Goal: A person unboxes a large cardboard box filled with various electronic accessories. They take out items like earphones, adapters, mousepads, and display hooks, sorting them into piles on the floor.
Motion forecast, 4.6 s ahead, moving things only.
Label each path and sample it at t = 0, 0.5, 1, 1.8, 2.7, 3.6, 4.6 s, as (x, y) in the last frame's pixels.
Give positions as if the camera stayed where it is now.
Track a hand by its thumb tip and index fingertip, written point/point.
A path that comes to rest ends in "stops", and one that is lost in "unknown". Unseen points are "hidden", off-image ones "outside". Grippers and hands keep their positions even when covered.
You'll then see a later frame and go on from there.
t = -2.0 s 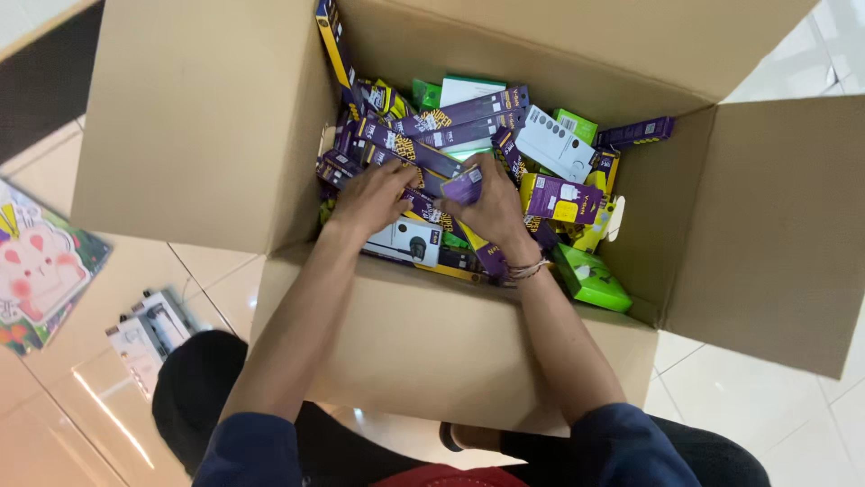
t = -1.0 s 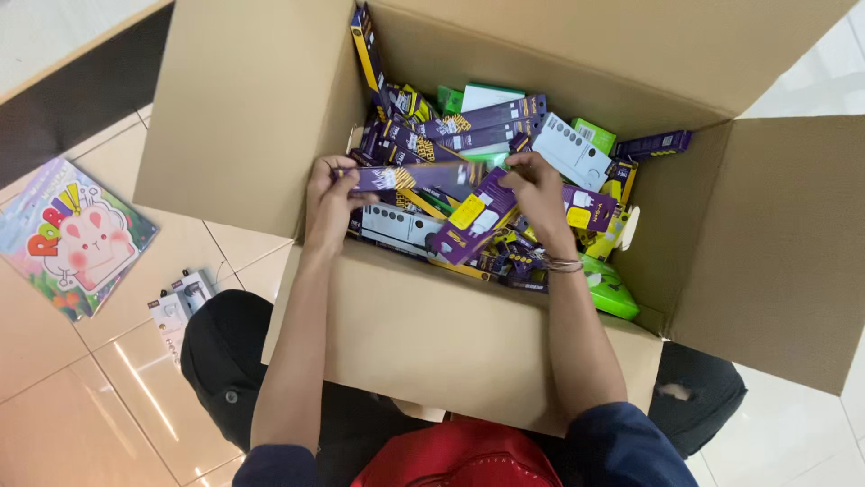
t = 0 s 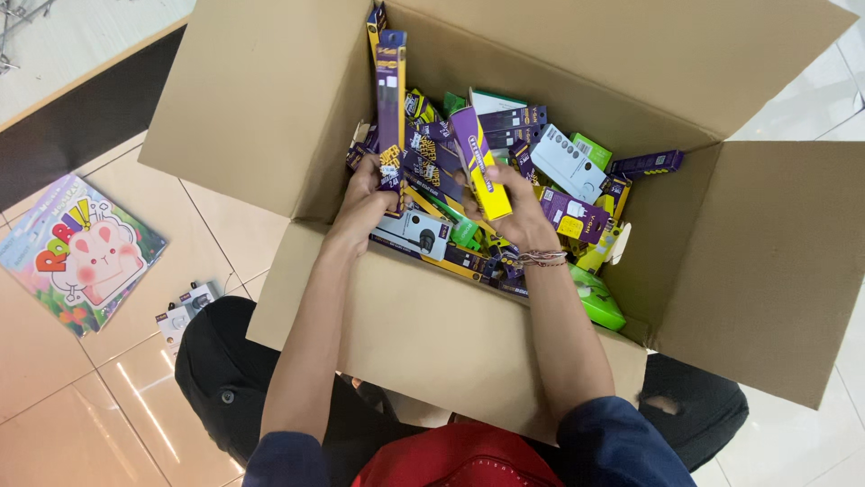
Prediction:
long purple cable box: (391, 119) (385, 123) (373, 113) (440, 155) (401, 192) stops
purple and yellow travel charger box: (480, 162) (474, 158) (477, 158) hidden (464, 184) stops
V-Gen black earphone box: (411, 231) (411, 231) (411, 231) (471, 191) (82, 275) (183, 330) (182, 324)
stack of white earphone boxes: (173, 326) (173, 326) (173, 326) (173, 326) (173, 326) (167, 349) (166, 357)
left hand: (395, 214)/(397, 175) (400, 211)/(400, 172) (391, 194)/(387, 162) (419, 202)/(413, 180) (76, 301)/(52, 276) (199, 363)/(143, 364) (232, 337)/(179, 315)
right hand: (486, 178)/(462, 168) (489, 165)/(460, 163) (437, 211)/(443, 197) (488, 148)/(487, 153) (123, 301)/(104, 247) (182, 358)/(206, 316) (242, 317)/(264, 300)

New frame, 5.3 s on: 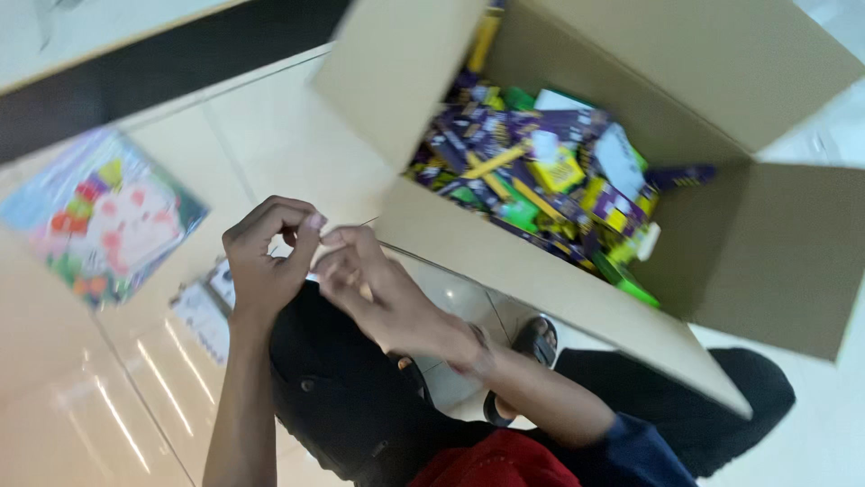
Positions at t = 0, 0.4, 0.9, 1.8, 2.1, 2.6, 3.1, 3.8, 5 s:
V-Gen white earphone box: (619, 162) (619, 162) (609, 185) (479, 150) (478, 157) (450, 171) (483, 162) (444, 172) (444, 175)
white and green cable box: (562, 104) (562, 104) (562, 104) (593, 132) (638, 186) (608, 151) stops
green Robot USB hub box: hidden hidden hidden (588, 171) (588, 171) (588, 171) (588, 171) (579, 160) (647, 175)
left hand: (321, 219)/(322, 242) (605, 200)/(592, 190) (599, 179)/(614, 150) (534, 175)/(509, 163) (533, 178)/(513, 158) (507, 191)/(487, 166) (542, 172)/(515, 161) (493, 180)/(465, 156) (501, 179)/(487, 175)
right hand: (331, 287)/(323, 253) (673, 239)/(657, 210) (656, 167)/(641, 164) (629, 151)/(622, 131) (658, 162)/(624, 146) (529, 173)/(504, 162) (495, 249)/(485, 195) (573, 191)/(554, 146) (506, 212)/(513, 206)

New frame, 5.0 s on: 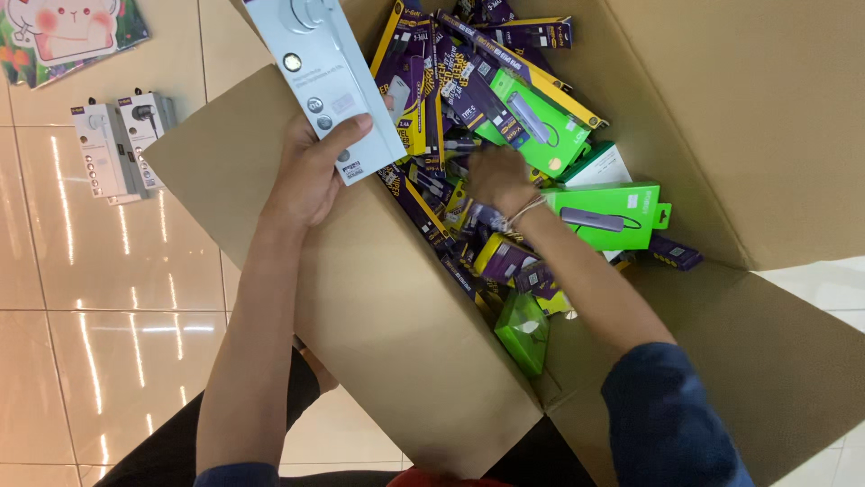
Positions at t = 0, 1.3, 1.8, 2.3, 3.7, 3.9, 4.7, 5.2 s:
V-Gen white earphone box: (328, 81) (390, 60) (388, 51) (363, 42) (299, 39) (302, 44) (300, 46) (242, 86)
green Robot USB hub box with gold seal: (532, 122) (526, 160) (485, 211) stops
left hand: (382, 118)/(376, 107) (424, 97)/(425, 67) (440, 72)/(424, 76) (410, 64)/(401, 61) (345, 75)/(342, 62) (347, 76)/(344, 60) (348, 100)/(353, 66) (309, 151)/(280, 118)
right hand: (467, 193)/(480, 192) (492, 177)/(486, 92) (452, 277)/(431, 238) (396, 99)/(429, 35) (451, 127)/(456, 105) (462, 134)/(468, 118) (468, 148)/(468, 111) (388, 167)/(398, 126)

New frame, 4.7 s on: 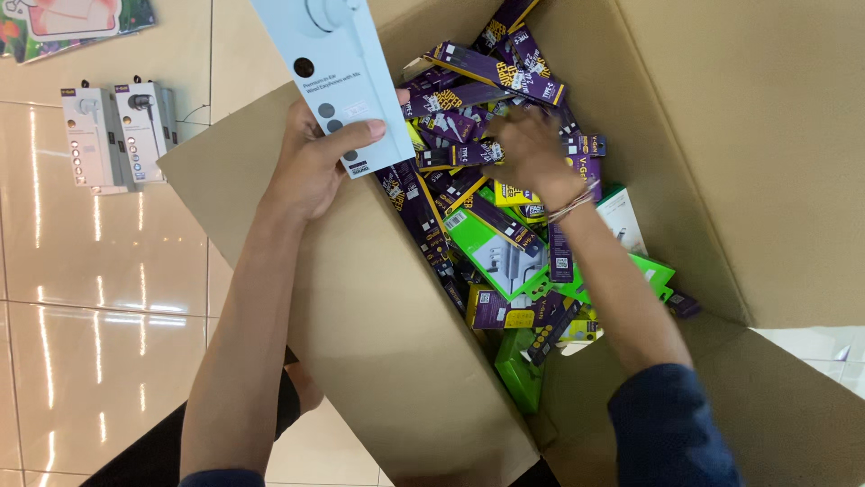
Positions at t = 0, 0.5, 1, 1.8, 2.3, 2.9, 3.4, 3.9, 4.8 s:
V-Gen white earphone box: (341, 74) (271, 107) (281, 104) (568, 187) (721, 331) (662, 310) (325, 279) outside (148, 167)
stack of white earphone boxes: (88, 137) (88, 137) (88, 137) (88, 137) (88, 137) (88, 137) (88, 137) (122, 151) (180, 174)
left hand: (384, 134)/(391, 98) (333, 178)/(307, 142) (337, 172)/(309, 132) (555, 252)/(550, 180) (520, 368)/(555, 366) (545, 349)/(559, 341) (298, 374)/(276, 299) outside (183, 220)/(127, 185)
right hand: (483, 180)/(486, 143) (399, 191)/(413, 149) (465, 199)/(485, 178) (585, 180)/(541, 169) (727, 321)/(708, 315) (674, 320)/(656, 297) (336, 304)/(333, 239) outside (151, 184)/(171, 159)

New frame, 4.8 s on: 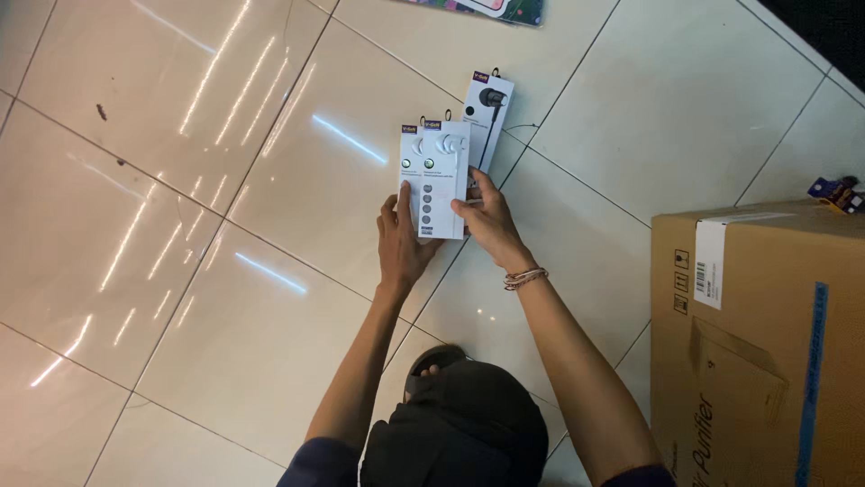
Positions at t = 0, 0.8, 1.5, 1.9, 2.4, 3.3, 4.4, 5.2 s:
V-Gen black earphone box: (484, 122) (453, 136) (447, 134) (447, 140) (432, 139) stops
V-Gen white earphone box: (443, 179) (400, 197) (400, 125) (398, 131) (382, 132) stops
left hand: (444, 243)/(405, 188) (427, 252)/(372, 201) (429, 183)/(369, 117) (426, 191)/(367, 123) (418, 176)/(342, 121) (618, 338)/(627, 329) outside outside
right hand: (453, 207)/(467, 176) (430, 164)/(481, 158) (426, 181)/(457, 163) (437, 190)/(463, 156) (440, 178)/(469, 154) (658, 378)/(663, 354) outside outside

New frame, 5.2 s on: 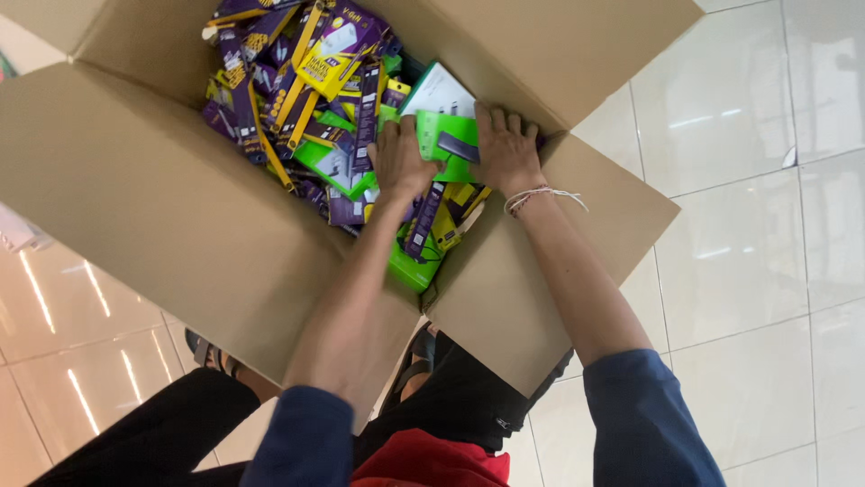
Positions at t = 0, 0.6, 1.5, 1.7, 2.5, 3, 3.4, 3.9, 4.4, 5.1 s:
green Robot USB hub box: (450, 145) (377, 103) (225, 94) (281, 94) (293, 74) (300, 117) (304, 118) (307, 119) (317, 123) (276, 115)
green Robot USB hub box with gold seal: (338, 160) (338, 160) (364, 145) (371, 143) (328, 140) (413, 89) (418, 85) (412, 90) (326, 117) (284, 110)
green adapter box: (412, 266) (412, 266) (412, 266) (412, 266) (412, 266) (412, 266) (412, 266) (412, 266) (412, 266) (431, 165)
left hand: (450, 171)/(417, 122) (376, 181)/(353, 146) (254, 139)/(205, 95) (302, 150)/(235, 108) (280, 122)/(275, 134) (250, 118)/(266, 98) (256, 117)/(273, 96) (260, 119)/(276, 97) (340, 140)/(293, 95) (302, 125)/(249, 98)
right hand: (475, 172)/(481, 108) (405, 130)/(406, 94) (377, 153)/(391, 134) (397, 121)/(390, 98) (341, 167)/(355, 138) (436, 128)/(444, 114) (443, 123)/(455, 107) (438, 127)/(451, 105) (396, 176)/(408, 185) (438, 155)/(448, 124)

